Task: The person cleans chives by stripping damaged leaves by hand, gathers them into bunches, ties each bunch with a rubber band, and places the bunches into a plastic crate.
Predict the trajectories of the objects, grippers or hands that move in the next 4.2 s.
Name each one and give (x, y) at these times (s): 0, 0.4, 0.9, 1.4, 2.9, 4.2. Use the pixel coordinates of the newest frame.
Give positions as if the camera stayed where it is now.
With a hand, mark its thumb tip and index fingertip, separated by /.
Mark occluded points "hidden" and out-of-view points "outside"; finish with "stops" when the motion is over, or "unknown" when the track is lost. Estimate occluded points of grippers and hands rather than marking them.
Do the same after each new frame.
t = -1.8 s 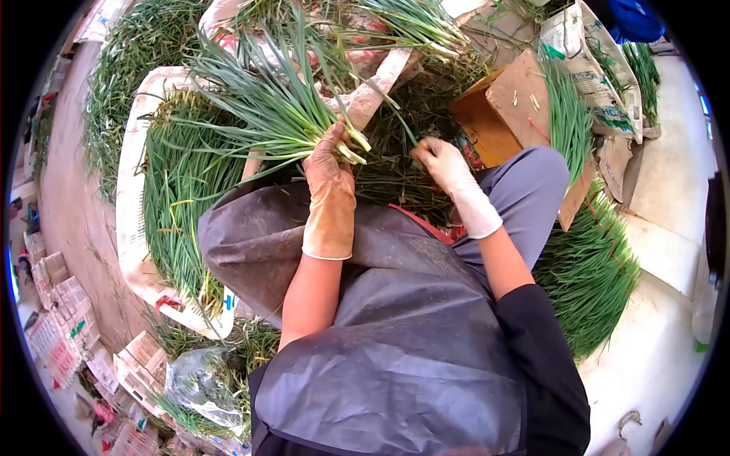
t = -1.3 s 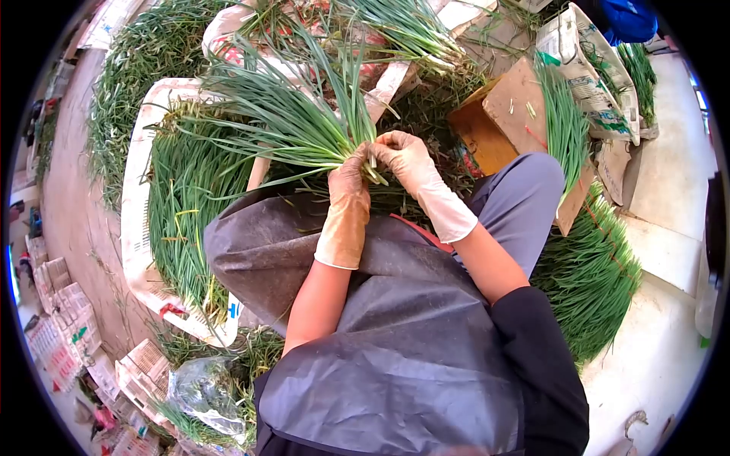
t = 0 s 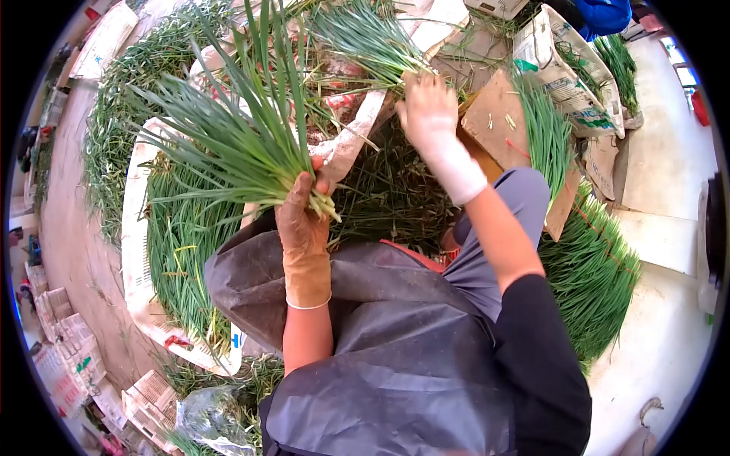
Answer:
large bunch of green chives: (257, 154) (276, 157) (296, 154) (278, 159) (277, 161) (289, 160)
left hand: (303, 176)/(304, 160) (315, 170)/(317, 162) (350, 179)/(339, 172) (325, 170)/(318, 168) (316, 172)/(319, 165) (347, 176)/(341, 168)
right hand: (412, 99)/(414, 87) (381, 142)/(381, 143) (376, 182)/(375, 178) (415, 189)/(404, 196) (407, 168)/(408, 162) (370, 199)/(379, 213)

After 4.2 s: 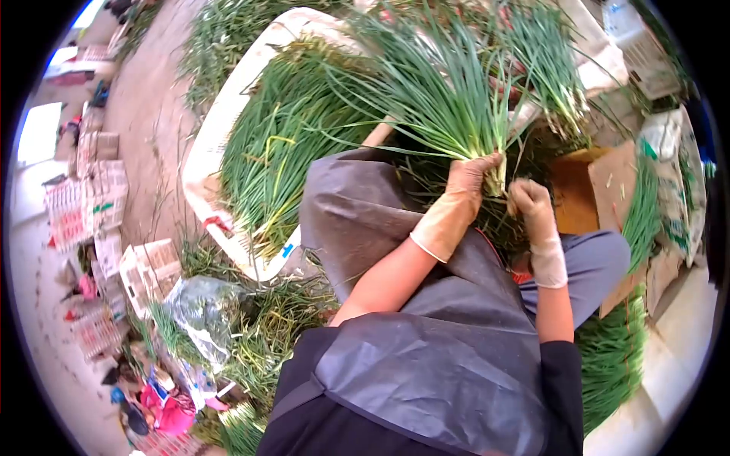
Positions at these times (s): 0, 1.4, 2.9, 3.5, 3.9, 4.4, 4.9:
large bunch of green chives: (451, 112) (449, 113) (457, 118) (447, 112) (450, 123) (528, 140) (691, 128)
left hand: (498, 156)/(492, 146) (495, 147)/(490, 143) (500, 157)/(495, 151) (491, 145)/(487, 137) (489, 161)/(490, 160) (548, 234)/(545, 218) (684, 227)/(692, 200)
right hand: (507, 188)/(506, 204) (539, 118)/(547, 127) (513, 168)/(507, 177) (531, 162)/(525, 164) (503, 210)/(504, 199) (531, 203)/(559, 165) (665, 216)/(694, 213)

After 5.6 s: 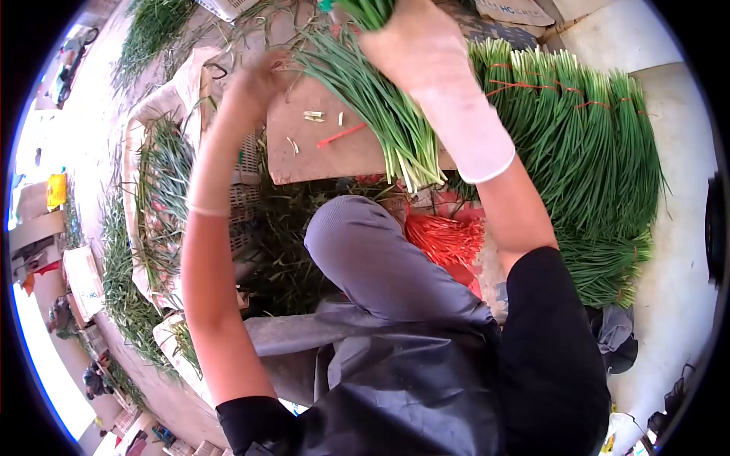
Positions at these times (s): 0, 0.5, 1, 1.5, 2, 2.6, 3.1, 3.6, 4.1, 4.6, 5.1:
large bunch of green chives: (367, 11) (380, 78) (361, 86) stops
small bunch of green chives: hidden hidden hidden hidden (193, 310) (191, 313) (193, 334) (197, 322) (190, 318) (197, 329) (201, 325)
left hand: (283, 83)/(283, 61) (390, 118)/(371, 118) (270, 262)/(269, 255) (209, 311)/(216, 299) (215, 322)/(219, 307) (213, 317)/(213, 302) (199, 333)/(197, 320) (202, 324)/(202, 313) (208, 322)/(207, 311) (210, 332)/(210, 318) (210, 323)/(219, 310)
right hand: (374, 23)/outside (387, 141)/(431, 95) (217, 206)/(217, 184) (194, 264)/(201, 260) (224, 325)/(230, 320) (219, 318)/(220, 314) (216, 299)/(221, 284) (227, 324)/(231, 313) (216, 324)/(228, 329) (234, 327)/(248, 328) (231, 329)/(235, 326)

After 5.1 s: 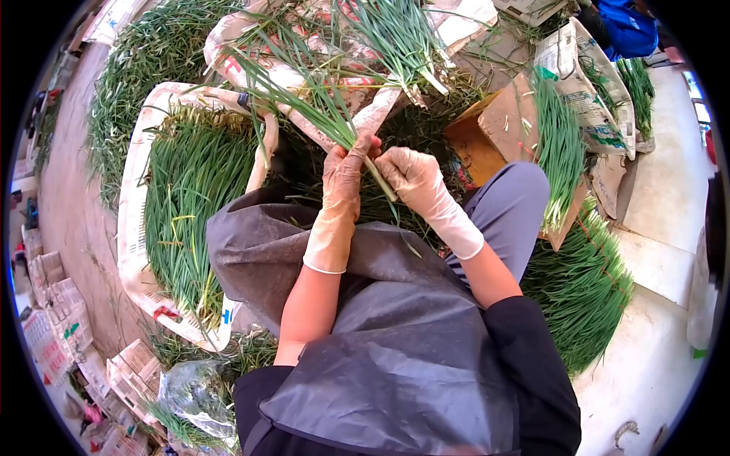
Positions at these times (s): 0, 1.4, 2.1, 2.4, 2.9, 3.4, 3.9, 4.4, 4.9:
small bunch of green chives: (331, 123) (343, 107) (259, 110) (255, 112) (288, 128) (290, 119) (318, 110) (338, 121) (339, 106)
left hand: (365, 135)/(374, 137) (379, 154)/(378, 134) (273, 126)/(283, 119) (299, 115)/(313, 111) (337, 129)/(334, 135) (340, 125)/(330, 132) (365, 134)/(360, 133) (359, 138)/(358, 139) (352, 136)/(360, 125)
right hand: (382, 166)/(385, 169) (385, 157)/(387, 166) (438, 191)/(444, 187) (407, 95)/(421, 98) (395, 178)/(399, 175) (381, 143)/(369, 148) (380, 128)/(375, 128) (372, 146)/(373, 140) (386, 122)/(384, 131)

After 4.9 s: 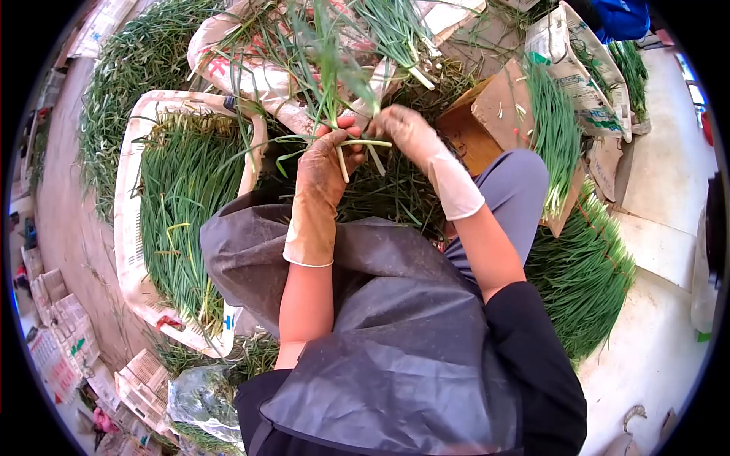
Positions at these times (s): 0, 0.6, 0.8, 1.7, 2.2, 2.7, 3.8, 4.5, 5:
small bunch of green chives: (326, 103) (325, 121) (256, 125) (326, 115) (313, 117) (320, 115) (298, 125) (313, 120) (331, 119)
left hand: (341, 132)/(349, 121) (343, 148)/(342, 149) (297, 135)/(302, 138) (360, 139)/(369, 136) (344, 135)/(346, 127) (363, 143)/(367, 132) (343, 127)/(353, 131) (347, 141)/(349, 141) (368, 146)/(370, 149)
right hand: (376, 116)/(374, 125) (391, 140)/(397, 141) (403, 151)/(412, 147) (390, 156)/(390, 154) (413, 153)/(410, 158) (376, 149)/(375, 153) (394, 120)/(393, 130) (412, 147)/(405, 160) (367, 134)/(371, 138)

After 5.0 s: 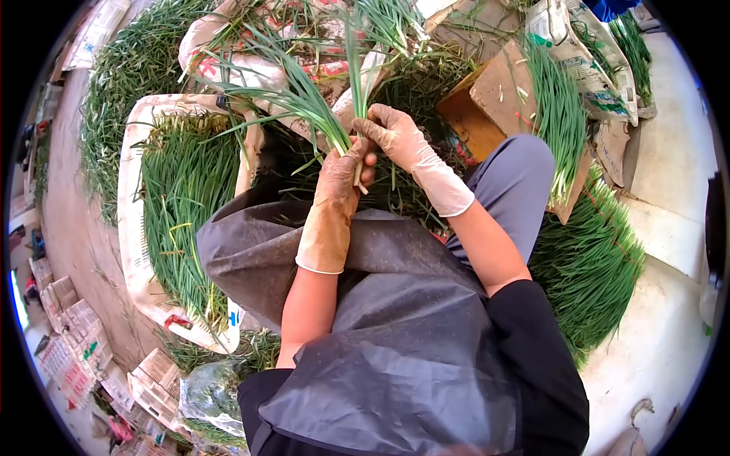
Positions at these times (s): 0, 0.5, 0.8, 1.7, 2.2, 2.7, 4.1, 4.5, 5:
small bunch of green chives: (319, 112) (295, 110) (290, 105) (298, 116) (305, 107) (282, 122) (301, 111) stops
left hand: (359, 137)/(362, 140) (344, 127)/(342, 122) (331, 122)/(335, 114) (333, 128)/(334, 127) (343, 125)/(344, 128) (314, 122)/(320, 114) (346, 134)/(341, 126) (347, 133)/(343, 130) (337, 128)/(331, 125)
right hand: (357, 124)/(362, 128) (405, 59)/(414, 68) (389, 64)/(404, 71) (407, 125)/(392, 133) (352, 135)/(351, 131) (389, 109)/(397, 103) (366, 135)/(365, 138) (371, 131)/(366, 137) (351, 116)/(349, 124)

